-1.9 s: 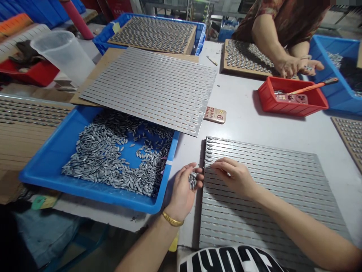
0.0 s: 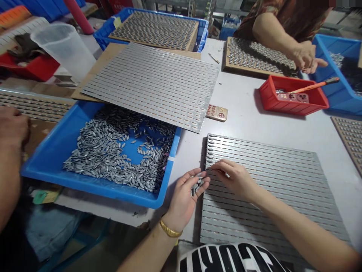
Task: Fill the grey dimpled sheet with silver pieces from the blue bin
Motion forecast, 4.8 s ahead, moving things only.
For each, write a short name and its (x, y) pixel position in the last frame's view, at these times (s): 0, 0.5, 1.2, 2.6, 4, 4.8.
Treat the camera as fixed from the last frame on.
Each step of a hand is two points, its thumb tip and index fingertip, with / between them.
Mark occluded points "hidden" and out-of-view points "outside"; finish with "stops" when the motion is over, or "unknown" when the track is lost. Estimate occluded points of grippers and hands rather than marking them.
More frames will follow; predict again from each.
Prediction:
handful of small silver pieces: (197, 185) (196, 187) (195, 186) (192, 191) (192, 189) (191, 187)
left hand: (199, 176)/(200, 171) (200, 175)/(199, 173) (197, 171)/(199, 174) (195, 177)/(196, 174) (200, 180)/(196, 176) (203, 183)/(201, 180)
right hand: (216, 171)/(210, 171) (215, 167)/(208, 166) (214, 168)/(210, 168) (217, 176)/(210, 174) (215, 175)/(209, 175) (211, 183)/(202, 181)

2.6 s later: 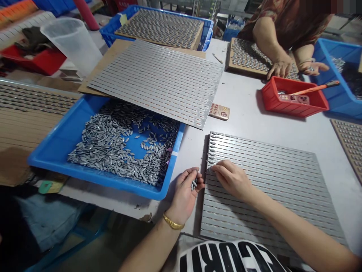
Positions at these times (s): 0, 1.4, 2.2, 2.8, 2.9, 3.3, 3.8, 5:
handful of small silver pieces: (193, 184) (194, 183) (193, 181) (192, 187) (192, 187) (192, 186) (194, 192) (194, 180)
left hand: (198, 172)/(198, 169) (202, 175)/(198, 171) (205, 177)/(203, 175) (192, 175)/(193, 170) (193, 176)/(193, 171) (194, 176)/(196, 174) (201, 181)/(201, 176) (205, 178)/(204, 173)
right hand: (218, 172)/(211, 169) (217, 170)/(210, 170) (213, 178)/(204, 176) (219, 175)/(211, 173) (218, 175)/(211, 173) (216, 175)/(210, 174) (216, 174)/(209, 173) (216, 173)/(213, 172)

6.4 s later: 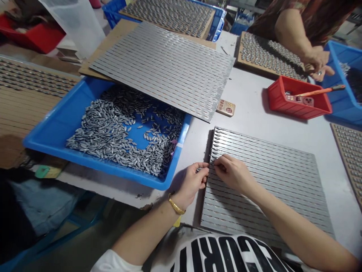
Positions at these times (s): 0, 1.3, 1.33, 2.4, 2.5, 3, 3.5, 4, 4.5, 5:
handful of small silver pieces: (199, 171) (197, 176) (197, 176) (192, 181) (193, 182) (190, 186) (193, 189) (194, 188) (195, 190) (196, 193)
left hand: (211, 171)/(209, 166) (212, 174)/(209, 174) (212, 174)/(209, 175) (205, 178)/(201, 176) (207, 179)/(203, 178) (193, 175)/(194, 171) (200, 179)/(200, 174) (209, 184)/(207, 183) (199, 181)/(197, 178) (197, 183)/(199, 176)
right hand: (218, 166)/(216, 167) (217, 177)/(211, 176) (217, 178)/(211, 177) (218, 173)/(212, 171) (218, 178)/(210, 174) (221, 179)/(214, 178) (218, 177)/(212, 177) (217, 188)/(209, 188) (218, 185)/(211, 182) (212, 188)/(204, 179)

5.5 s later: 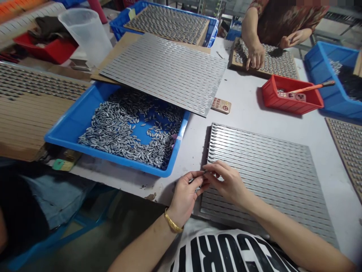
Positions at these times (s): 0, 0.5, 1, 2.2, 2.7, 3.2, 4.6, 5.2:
handful of small silver pieces: (194, 182) (196, 184) (189, 185) (190, 184) (187, 184) (193, 189) (191, 192) (190, 191)
left hand: (204, 176)/(205, 174) (194, 173)/(198, 169) (191, 175)/(190, 172) (201, 179)/(201, 176) (192, 177)/(192, 171) (196, 180)/(196, 176) (197, 181)/(197, 177) (199, 185)/(200, 180)
right hand: (209, 174)/(204, 171) (216, 174)/(210, 171) (216, 179)/(208, 177) (207, 182)/(199, 179) (219, 182)/(213, 181) (215, 184)/(208, 181) (214, 186)/(208, 185) (213, 187)/(208, 186)

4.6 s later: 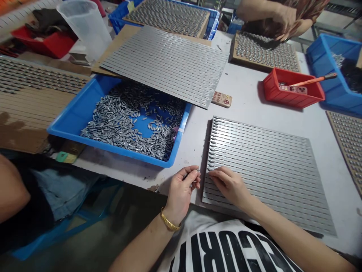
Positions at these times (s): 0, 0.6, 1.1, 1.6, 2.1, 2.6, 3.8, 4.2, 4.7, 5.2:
handful of small silver pieces: (193, 181) (192, 181) (192, 182) (187, 183) (191, 187) (198, 197) (184, 202) (183, 201) (188, 203) (189, 202)
left hand: (198, 171)/(198, 168) (200, 174)/(201, 170) (207, 180)/(206, 177) (190, 173)/(190, 167) (194, 175)/(196, 171) (198, 185)/(202, 179) (186, 189)/(189, 185) (185, 188)/(188, 184) (191, 190)/(192, 187) (204, 200)/(201, 198)
right hand: (215, 177)/(209, 176) (214, 177)/(209, 177) (215, 182)/(207, 179) (218, 183)/(209, 181) (215, 183)/(208, 178) (211, 198)/(204, 195) (217, 185)/(209, 181) (218, 174)/(209, 171) (219, 175)/(208, 172) (209, 201)/(205, 199)

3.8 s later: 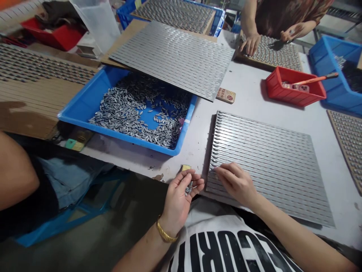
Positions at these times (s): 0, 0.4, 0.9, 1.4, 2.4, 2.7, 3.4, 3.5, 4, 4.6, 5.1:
handful of small silver pieces: (189, 187) (188, 187) (192, 189) (194, 188) (183, 204) (187, 204) (194, 200) (196, 200) (200, 207) (195, 211) (197, 211)
left hand: (191, 175)/(193, 172) (190, 174)/(193, 172) (196, 177)/(196, 174) (209, 185)/(205, 184) (185, 193)/(185, 188) (188, 194)/(188, 191) (190, 186)/(198, 183) (190, 185)/(200, 182) (197, 190)/(206, 185) (204, 206)/(201, 200) (200, 199)/(201, 197)
right hand: (221, 174)/(213, 170) (221, 164)/(212, 162) (222, 165)/(212, 162) (214, 186)/(210, 185) (216, 182)/(211, 181) (218, 183)/(212, 182) (218, 184)/(211, 181) (217, 186)/(210, 181) (210, 201)/(208, 201) (217, 189)/(212, 188) (216, 186)/(212, 185)

